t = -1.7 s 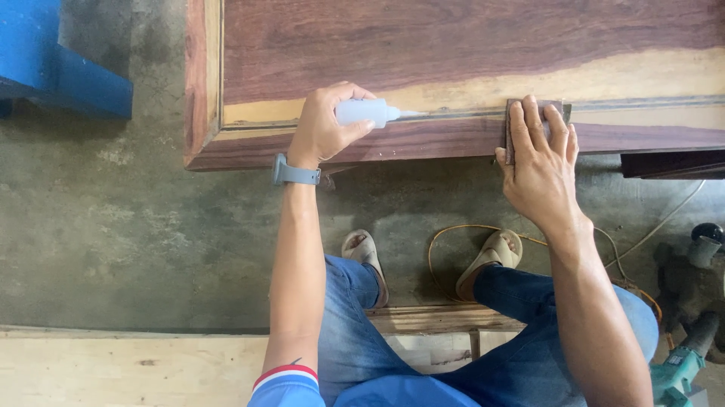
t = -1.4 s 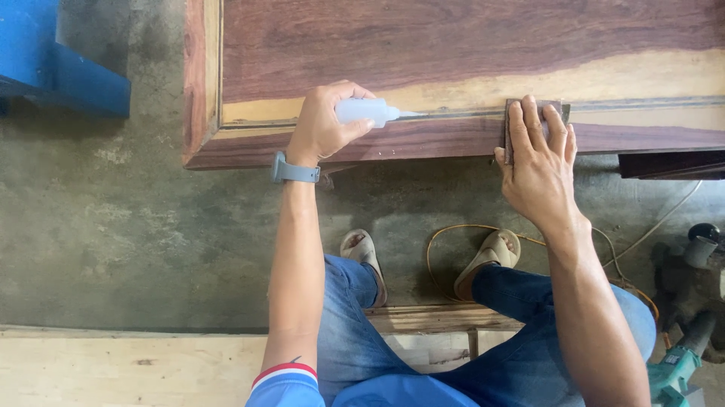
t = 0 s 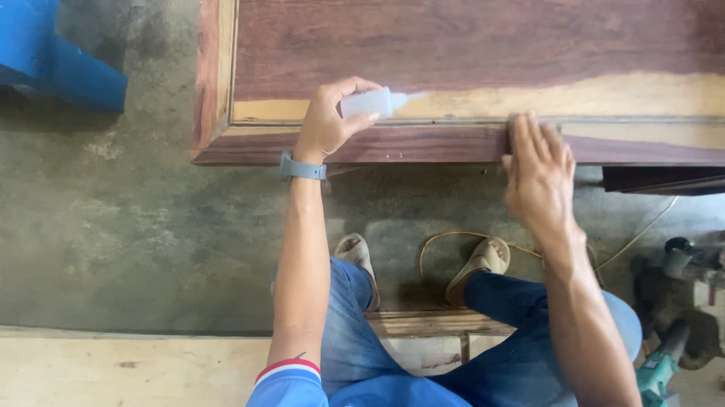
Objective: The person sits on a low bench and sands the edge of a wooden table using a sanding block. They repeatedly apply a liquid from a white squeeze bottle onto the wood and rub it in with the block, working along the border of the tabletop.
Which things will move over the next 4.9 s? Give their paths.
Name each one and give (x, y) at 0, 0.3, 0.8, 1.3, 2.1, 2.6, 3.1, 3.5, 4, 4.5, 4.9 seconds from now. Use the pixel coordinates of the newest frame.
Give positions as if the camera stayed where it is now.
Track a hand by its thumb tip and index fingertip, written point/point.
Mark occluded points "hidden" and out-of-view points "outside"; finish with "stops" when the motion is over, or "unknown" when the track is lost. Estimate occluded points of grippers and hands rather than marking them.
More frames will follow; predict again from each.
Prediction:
white squeeze bottle: (369, 104) (356, 68) (362, 61) (362, 67) stops
brown sandpaper block: (532, 136) (462, 141) (451, 144) (454, 117) (457, 148) (459, 149) (424, 136) (410, 137) (402, 123) (389, 125) (389, 113)
left hand: (379, 115)/(381, 92) (364, 84)/(347, 39) (374, 77)/(348, 42) (413, 171)/(429, 181) (416, 146)/(414, 157) (424, 196)/(412, 171) (405, 147)/(417, 144) (409, 163)/(438, 146) (396, 163)/(428, 137) (402, 153)/(428, 138) (404, 134)/(425, 115)
right hand: (505, 159)/(518, 118) (440, 160)/(438, 127) (449, 167)/(428, 138) (449, 144)/(429, 103) (446, 181)/(435, 139) (470, 176)/(449, 143) (517, 174)/(513, 149) (589, 175)/(589, 149) (602, 174)/(599, 157) (537, 157)/(550, 116) (524, 147)/(534, 105)

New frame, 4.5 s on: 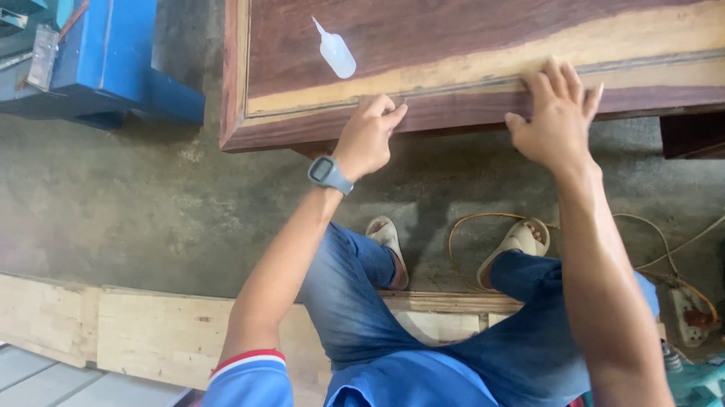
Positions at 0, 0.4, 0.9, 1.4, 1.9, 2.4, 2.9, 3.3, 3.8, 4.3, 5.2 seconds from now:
left hand: (381, 128)/(406, 112) (381, 110)/(400, 91) (377, 126)/(404, 113) (375, 106)/(398, 94) (383, 110)/(395, 109) (385, 116)/(403, 110) (378, 93)/(398, 99) (379, 115)/(392, 120) (386, 130)/(402, 105) (381, 110)/(399, 98) (379, 98)/(406, 93)
right hand: (509, 119)/(522, 75) (493, 110)/(505, 66) (487, 112)/(498, 65) (482, 111)/(497, 63) (482, 113)/(496, 64) (481, 114)/(495, 66) (479, 110)/(494, 59) (480, 112)/(493, 63) stops

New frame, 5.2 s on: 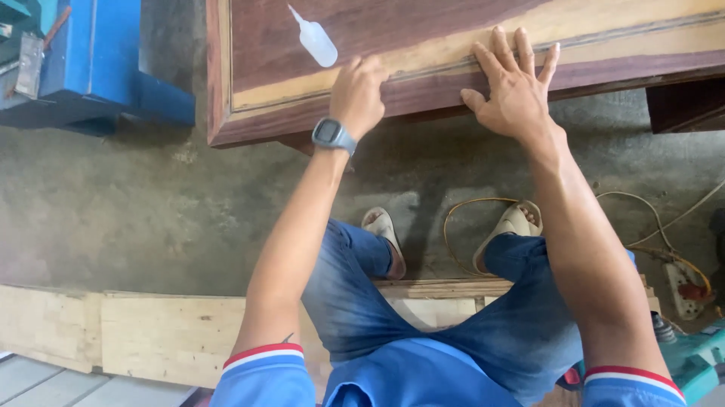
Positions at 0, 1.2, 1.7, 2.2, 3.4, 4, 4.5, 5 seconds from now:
white squeeze bottle: (317, 43) (317, 43) (317, 43) (317, 43) (317, 43) (312, 44) (301, 53) (304, 56)
brown sandpaper block: hidden (461, 75) (416, 77) (414, 77) (433, 46) (410, 70) (404, 93) (395, 63)
left hand: (364, 83)/(391, 76) (393, 139)/(407, 137) (385, 112)/(393, 117) (386, 112)/(389, 116) (345, 107)/(352, 126) (329, 50)/(310, 36) (318, 60)/(296, 46) (321, 61)/(298, 47)
right hand: (464, 93)/(474, 44) (460, 86)/(458, 56) (415, 110)/(403, 101) (419, 94)/(405, 102) (416, 77)/(407, 60) (379, 91)/(379, 82) (376, 108)/(376, 102) (380, 71)/(381, 89)

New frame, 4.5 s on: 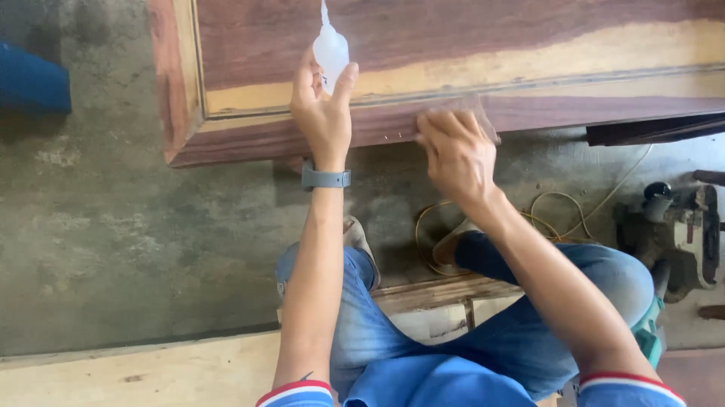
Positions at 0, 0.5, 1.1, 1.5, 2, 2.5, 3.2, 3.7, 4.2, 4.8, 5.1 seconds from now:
white squeeze bottle: (331, 55) (333, 60) (326, 53) (330, 55) (327, 54) (297, 53) (309, 53) stops
brown sandpaper block: (459, 119) (442, 81) (457, 73) (460, 67) (461, 80) (539, 44) (457, 103) (472, 110) (463, 121) (410, 95) (491, 95)
left hand: (353, 68)/(318, 44) (355, 69)/(321, 46) (349, 65)/(318, 43) (353, 67)/(323, 44) (349, 63)/(328, 41) (323, 60)/(289, 43) (333, 58)/(303, 44) (289, 108)/(231, 61) (199, 93)/(144, 74) (331, 86)/(287, 35) (331, 78)/(294, 43)
right hand: (420, 133)/(419, 125) (421, 87)/(420, 108) (425, 96)/(421, 81) (418, 96)/(417, 83) (436, 120)/(428, 105) (538, 7)/outside (469, 135)/(443, 112) (481, 150)/(447, 118) (454, 179)/(430, 124) (416, 121)/(381, 109) (515, 124)/(468, 108)

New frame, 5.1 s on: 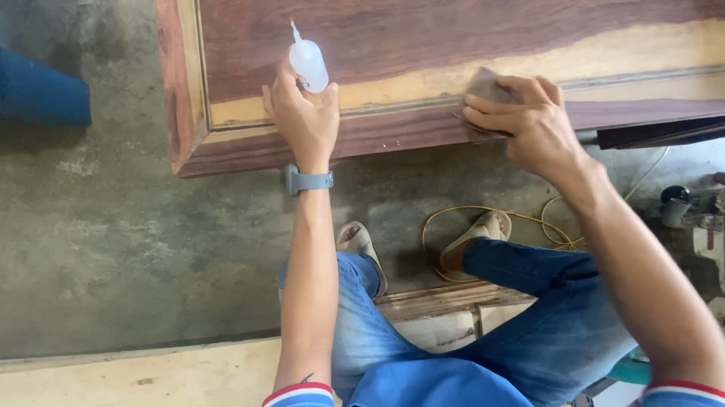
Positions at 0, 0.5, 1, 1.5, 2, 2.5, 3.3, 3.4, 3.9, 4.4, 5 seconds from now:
white squeeze bottle: (308, 64) (305, 62) (318, 69) (330, 76) (335, 100) (355, 102) (367, 93) (367, 95) (368, 95) (360, 98) (357, 100)
brown sandpaper block: (489, 99) (439, 122) (455, 116) (419, 91) (520, 64) (624, 40) stops
left hand: (330, 87)/(293, 54) (327, 73)/(293, 49) (338, 84)/(307, 52) (344, 90)/(325, 60) (345, 111)/(326, 90) (366, 105)/(356, 93) (375, 93)/(366, 87) (375, 95)/(365, 88) (377, 96)/(368, 87) (368, 98)/(358, 90) (367, 100)/(357, 92)
right hand: (515, 128)/(466, 113) (451, 165)/(405, 132) (460, 162)/(421, 122) (424, 130)/(390, 87) (493, 100)/(500, 35) (599, 62)/(614, 9) (601, 63)/(614, 10) (600, 59)/(615, 10) stops

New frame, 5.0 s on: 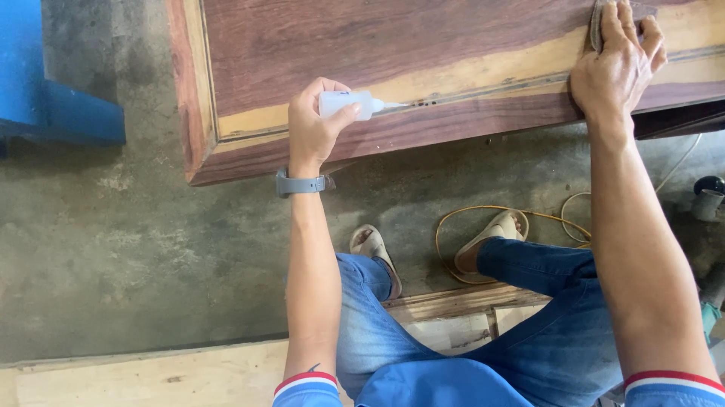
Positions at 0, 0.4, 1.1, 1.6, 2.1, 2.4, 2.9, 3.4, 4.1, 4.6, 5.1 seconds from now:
white squeeze bottle: (348, 105) (345, 108) (334, 110) (337, 110) (353, 104) (363, 102) (310, 74) (288, 76) (295, 79) stops
brown sandpaper block: (622, 25) (622, 22) (622, 22) (622, 22) (622, 21) (621, 22) (535, 99) (440, 109) (412, 102) (393, 112) (430, 205)
left hand: (357, 105)/(348, 98) (352, 106)/(343, 102) (343, 109)/(333, 104) (346, 108)/(336, 104) (361, 103)/(352, 99) (372, 102)/(361, 97) (320, 91)/(296, 59) (301, 88)/(280, 78) (286, 106)/(251, 79) (302, 178)/(302, 161) (417, 200)/(407, 191)
right hand: (597, 47)/(605, 0) (598, 59)/(606, 6) (592, 44)/(606, 4) (598, 57)/(607, 6) (598, 52)/(606, 4) (595, 56)/(604, 5) (514, 110)/(511, 77) (429, 145)/(411, 95) (392, 145)/(384, 86) (379, 156)/(368, 103) (445, 193)/(429, 175)

